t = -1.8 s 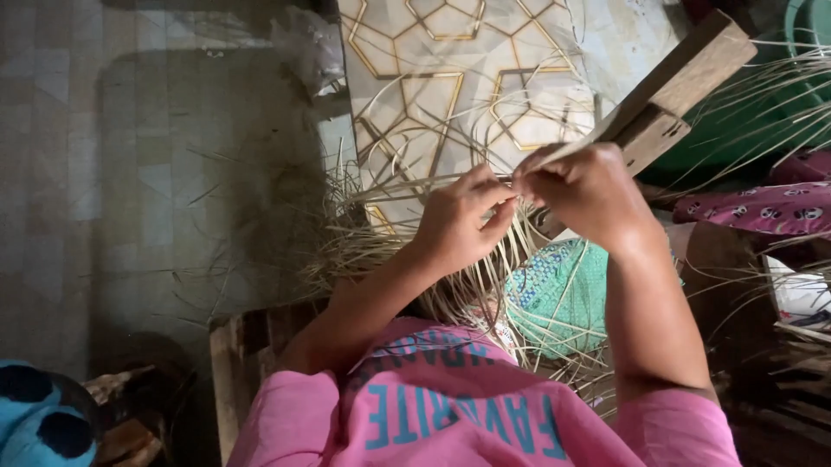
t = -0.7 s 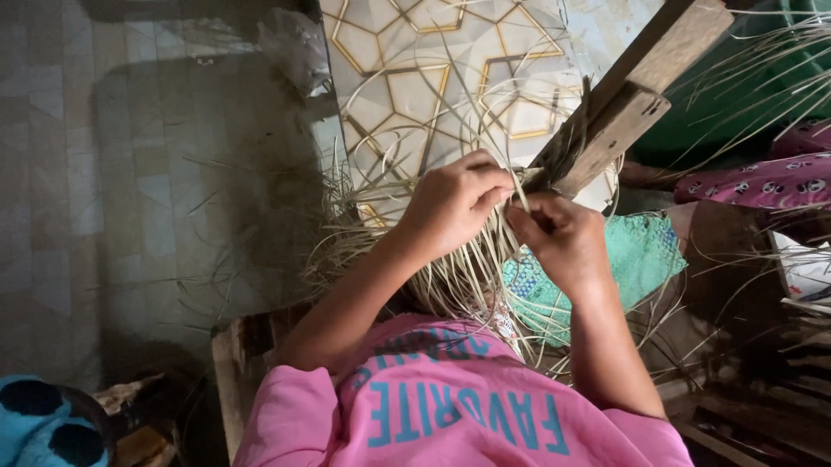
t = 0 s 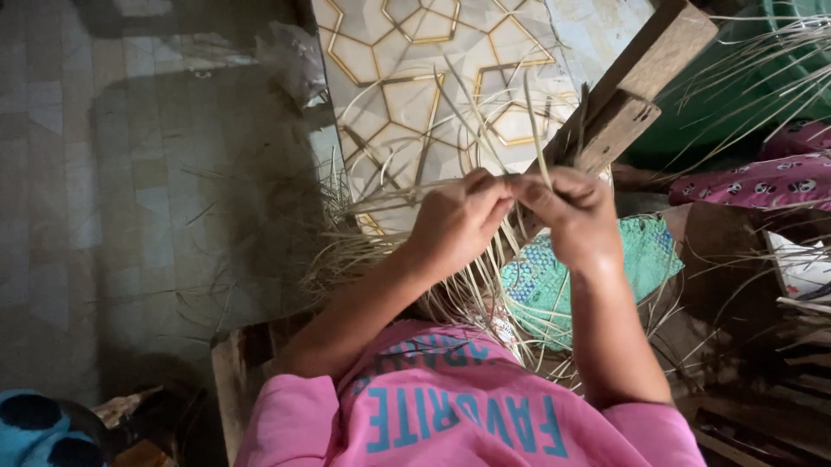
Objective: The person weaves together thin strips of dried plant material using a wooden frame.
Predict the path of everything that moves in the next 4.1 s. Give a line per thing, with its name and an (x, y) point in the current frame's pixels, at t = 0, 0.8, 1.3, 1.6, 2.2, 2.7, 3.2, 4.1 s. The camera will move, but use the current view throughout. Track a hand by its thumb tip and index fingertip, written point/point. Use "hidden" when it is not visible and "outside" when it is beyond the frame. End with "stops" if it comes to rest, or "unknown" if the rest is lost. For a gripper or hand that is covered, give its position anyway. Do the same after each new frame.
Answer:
woven straw piece with loose strips: (483, 259) (477, 246) (472, 256) (485, 244) (479, 252) (489, 241) (485, 245) (484, 228)
left hand: (505, 201)/(504, 201) (500, 190)/(500, 189) (506, 196)/(502, 189) (498, 189)/(494, 183) (508, 189)/(499, 189) (500, 186)/(500, 191) (505, 190)/(500, 193) (494, 176)/(481, 191)
right hand: (507, 180)/(503, 184) (510, 181)/(524, 193) (507, 238)/(503, 212) (531, 199)/(560, 231) (509, 200)/(506, 216) (567, 156)/(556, 146) (536, 163)/(530, 166) (661, 20)/(650, 32)

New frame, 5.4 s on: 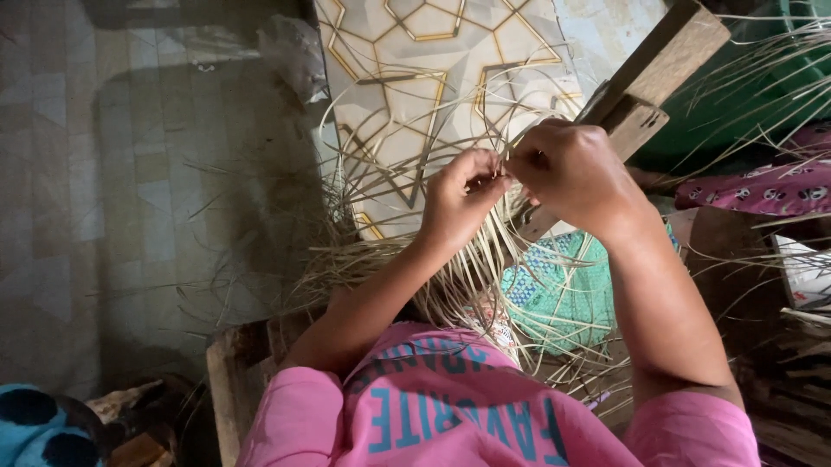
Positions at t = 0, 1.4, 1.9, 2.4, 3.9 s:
woven straw piece with loose strips: (486, 240) (490, 228) (495, 229) (485, 225) (476, 213)
wooden weaving frame: (623, 119) (623, 119) (623, 119) (623, 119) (594, 104)
left hand: (506, 180)/(500, 163) (509, 179)/(502, 162) (512, 174)/(508, 176) (498, 172)/(491, 172) (486, 159)/(485, 157)
right hand: (516, 165)/(520, 172) (539, 131)/(538, 155) (561, 136)/(548, 154) (598, 123)/(605, 121) (551, 156)/(563, 125)

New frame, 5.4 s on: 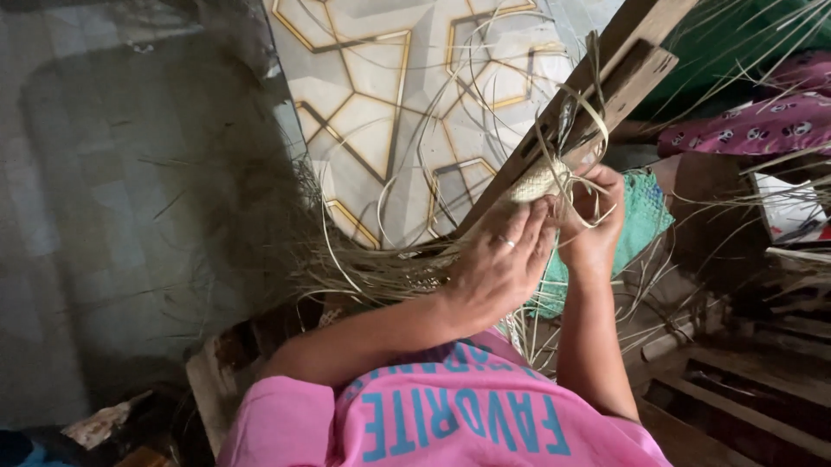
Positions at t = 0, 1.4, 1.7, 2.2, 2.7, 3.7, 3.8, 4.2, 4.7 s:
woven straw piece with loose strips: (530, 192) (553, 193) (545, 213) (543, 241) (544, 236) (565, 245) (562, 249) (551, 266) (566, 245)
left hand: (537, 248)/(553, 221) (574, 263)/(577, 231) (575, 279)/(585, 261) (602, 160)/(609, 168) (595, 176)/(600, 194) (620, 187)/(615, 203) (625, 186)/(618, 208) (634, 205)/(629, 214) (613, 209)/(618, 213)
right hand: (541, 194)/(587, 169) (568, 200)/(580, 205) (574, 197)/(592, 202) (572, 203)/(591, 205) (573, 209)/(593, 206) (668, 192)/(663, 206) (679, 192)/(679, 202) (606, 233)/(669, 225) (620, 226)/(641, 228)

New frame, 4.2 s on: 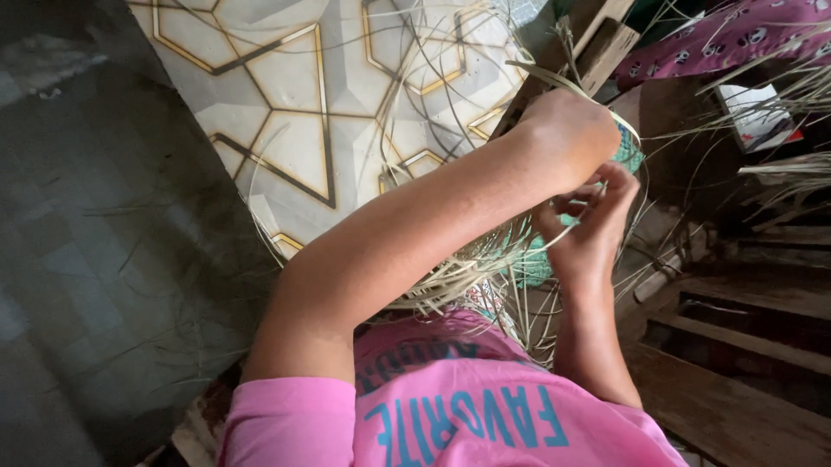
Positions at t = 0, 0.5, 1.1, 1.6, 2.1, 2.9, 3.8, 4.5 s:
woven straw piece with loose strips: (500, 236) (509, 212) stops
left hand: (574, 153)/(570, 163) (549, 165)/(555, 167) (527, 153)/(539, 165) (539, 162)/(553, 173) (546, 158)/(564, 143) (548, 157)/(562, 144) (549, 164)/(554, 167) (553, 169)/(572, 164)
right hand: (543, 193)/(602, 172) (559, 180)/(580, 179) (574, 175)/(585, 175) (543, 194)/(570, 167) (545, 184)/(555, 185) (548, 175)/(550, 174) (551, 181)/(563, 179) (565, 183)/(585, 178)

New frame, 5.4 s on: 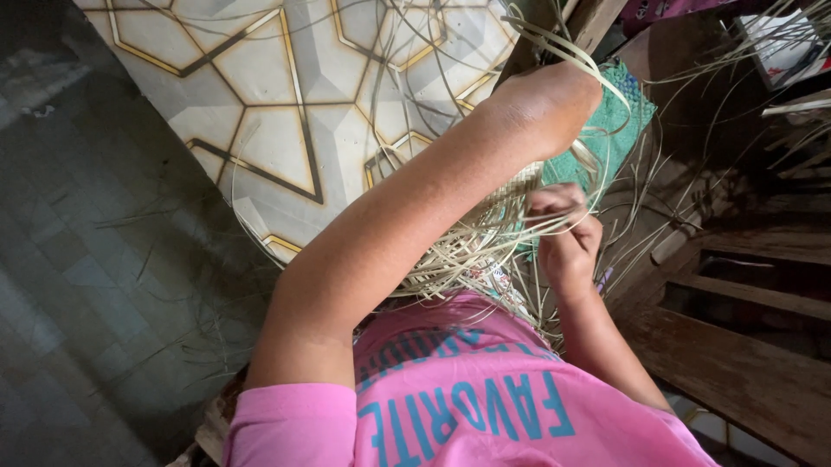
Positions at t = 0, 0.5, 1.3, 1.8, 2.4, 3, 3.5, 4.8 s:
woven straw piece with loose strips: (504, 205) (500, 205) (500, 200) (500, 200) (498, 199) (500, 193) (511, 185) (526, 178)
left hand: (548, 132)/(563, 139) (547, 137)/(562, 140) (542, 131)/(560, 136) (546, 129)/(560, 136) (525, 128)/(543, 136) (534, 124)/(551, 133) (472, 216)/(478, 183) (513, 243)/(527, 212)
right hand: (547, 215)/(535, 198) (521, 203)/(519, 211) (521, 201)/(516, 209) (523, 202)/(524, 217) (522, 207)/(524, 220) (523, 205)/(521, 221) (564, 176)/(557, 183) (572, 219)/(555, 218)

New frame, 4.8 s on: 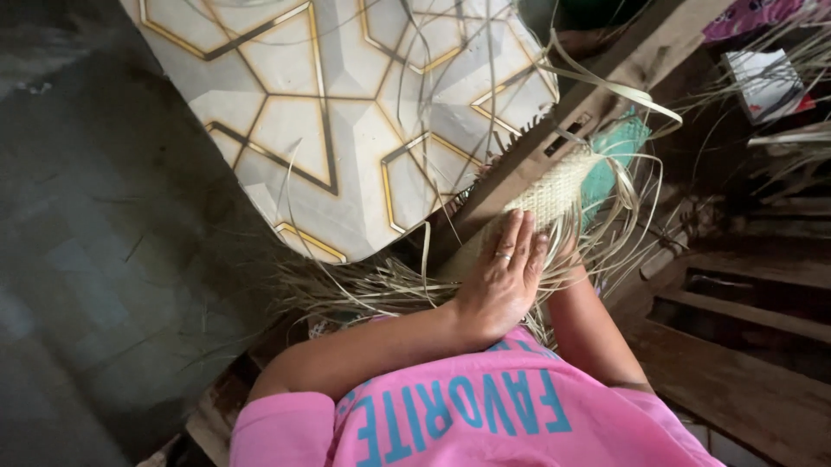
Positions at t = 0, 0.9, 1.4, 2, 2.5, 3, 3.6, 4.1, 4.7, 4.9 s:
woven straw piece with loose strips: (543, 201) (549, 189) (548, 186) (548, 187) (547, 186) (550, 186) (552, 190) (542, 221) (542, 230) (544, 230)
left hand: (531, 265)/(548, 235) (542, 291)/(564, 218) (515, 276)/(555, 217) (512, 271)/(559, 220) (513, 276)/(558, 220) (512, 276)/(560, 220) (515, 283)/(559, 226) (571, 156)/(602, 163) (607, 165)/(600, 172) (634, 154)/(612, 183)
right hand: (582, 243)/(565, 241) (556, 200)/(537, 205) (566, 182)/(552, 195) (588, 190)/(591, 191) (576, 191)/(592, 193) (587, 180)/(610, 173) (610, 166)/(621, 169) (644, 164)/(648, 170) (675, 170)/(677, 177) (688, 172)/(684, 181)

